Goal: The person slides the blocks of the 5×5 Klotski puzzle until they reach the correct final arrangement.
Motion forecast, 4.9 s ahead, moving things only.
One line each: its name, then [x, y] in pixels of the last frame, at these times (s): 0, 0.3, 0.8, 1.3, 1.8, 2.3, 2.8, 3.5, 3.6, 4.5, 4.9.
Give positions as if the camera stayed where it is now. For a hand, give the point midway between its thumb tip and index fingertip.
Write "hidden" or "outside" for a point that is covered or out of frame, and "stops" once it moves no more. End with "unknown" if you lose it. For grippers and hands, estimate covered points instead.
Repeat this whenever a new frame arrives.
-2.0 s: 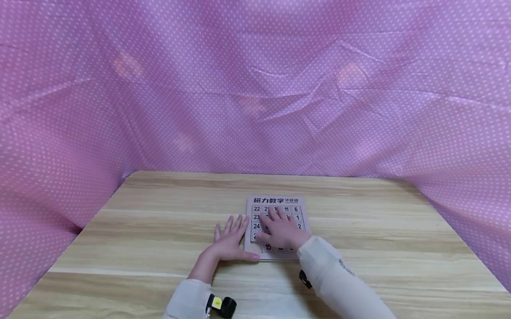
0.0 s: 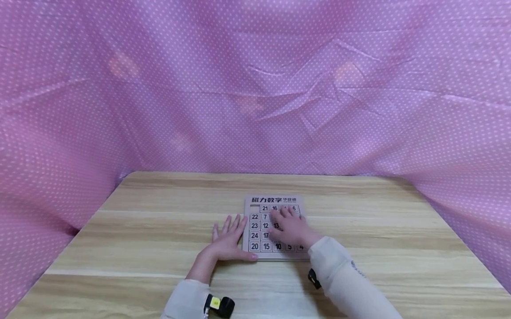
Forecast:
number tile 21: [265, 208] [265, 208] [261, 210] [254, 207] stops
number tile 16: [275, 208] [275, 208] [271, 209] [264, 207] stops
number tile 11: [284, 208] [284, 208] [280, 209] [273, 207] stops
number tile 6: [294, 208] [295, 209] [290, 210] [283, 208] stops
number tile 4: [301, 247] [301, 247] [301, 247] [301, 247] [301, 247] [301, 247] [301, 245] hidden hidden [298, 235] [298, 235]
right hand: [265, 219] [279, 219] [275, 220] [269, 218] [278, 222] [291, 247] [295, 253] unknown

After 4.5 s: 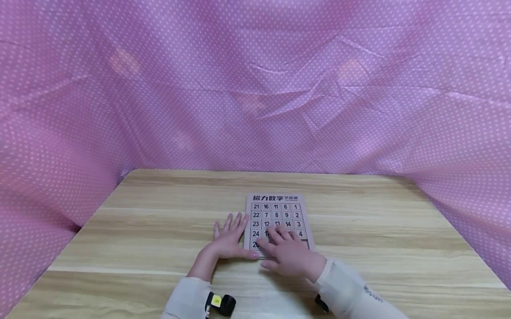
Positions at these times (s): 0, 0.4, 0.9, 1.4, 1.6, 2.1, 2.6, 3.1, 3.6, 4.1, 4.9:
number tile 22: [256, 214] [256, 214] [256, 214] [256, 214] [256, 214] [256, 214] [256, 214] [256, 217] hidden hidden [258, 228]
number tile 23: [256, 224] [256, 224] [256, 224] [256, 224] [256, 224] [256, 224] [256, 224] [256, 226] hidden hidden [258, 237]
number tile 24: [256, 234] [256, 234] [256, 234] [256, 234] [256, 234] [256, 234] [256, 234] [256, 236] hidden hidden [259, 248]
number tile 20: [256, 245] [262, 245] [268, 246] stops
number tile 21: [256, 206] [256, 206] [256, 206] [256, 206] [256, 206] [256, 206] [256, 206] [256, 209] hidden hidden [258, 218]

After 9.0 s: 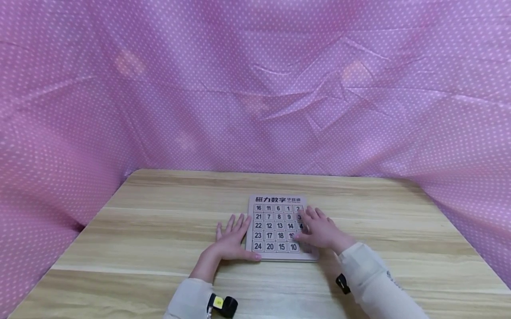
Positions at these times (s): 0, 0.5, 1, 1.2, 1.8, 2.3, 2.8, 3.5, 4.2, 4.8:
number tile 22: [259, 226] [259, 226] [259, 226] [259, 226] [259, 226] [259, 226] [259, 226] [259, 226] [259, 231] [259, 237]
number tile 23: [258, 236] [258, 236] [258, 236] [258, 236] [258, 236] [258, 236] [258, 236] [258, 236] [260, 242] [259, 247]
number tile 24: [258, 246] [258, 246] [258, 246] [260, 247] [268, 248] stops
number tile 21: [259, 216] [259, 216] [259, 216] [259, 216] [259, 216] [259, 216] [259, 216] [259, 216] [260, 222] [259, 227]
right hand: [292, 223] [266, 244] [258, 255] unknown

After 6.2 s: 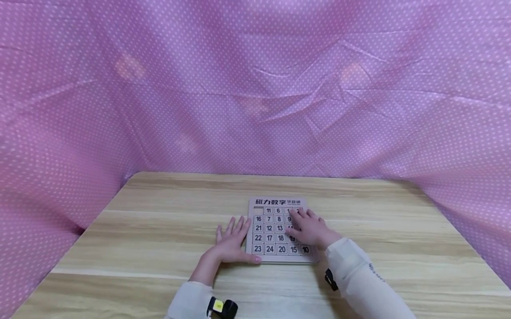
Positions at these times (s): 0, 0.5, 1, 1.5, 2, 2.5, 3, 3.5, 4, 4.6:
number tile 11: [269, 211] [262, 210] [259, 210] stops
number tile 6: [279, 211] [272, 210] [268, 210] stops
number tile 1: [288, 211] [282, 210] [278, 210] stops
number tile 4: [301, 228] [301, 228] [301, 228] [301, 228] [301, 228] [301, 228] hidden hidden hidden [298, 218]
number tile 5: hidden hidden hidden hidden [302, 238] [302, 238] hidden hidden hidden [299, 227]
number tile 10: [306, 250] [306, 250] [306, 250] [306, 250] [306, 250] [305, 249] hidden hidden hidden [301, 236]

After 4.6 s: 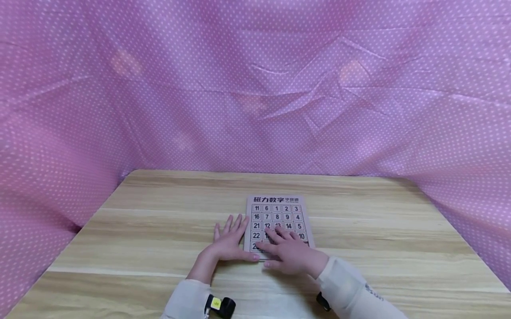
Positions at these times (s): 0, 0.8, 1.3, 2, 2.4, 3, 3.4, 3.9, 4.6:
number tile 22: [256, 236] [256, 236] [256, 236] [256, 236] [256, 236] [255, 238] [256, 246] stops
number tile 23: [256, 246] [264, 246] stops
right hand: [256, 253] [266, 256] [269, 256] [260, 226] [255, 217] [254, 218] [255, 224] [260, 221] [279, 218]

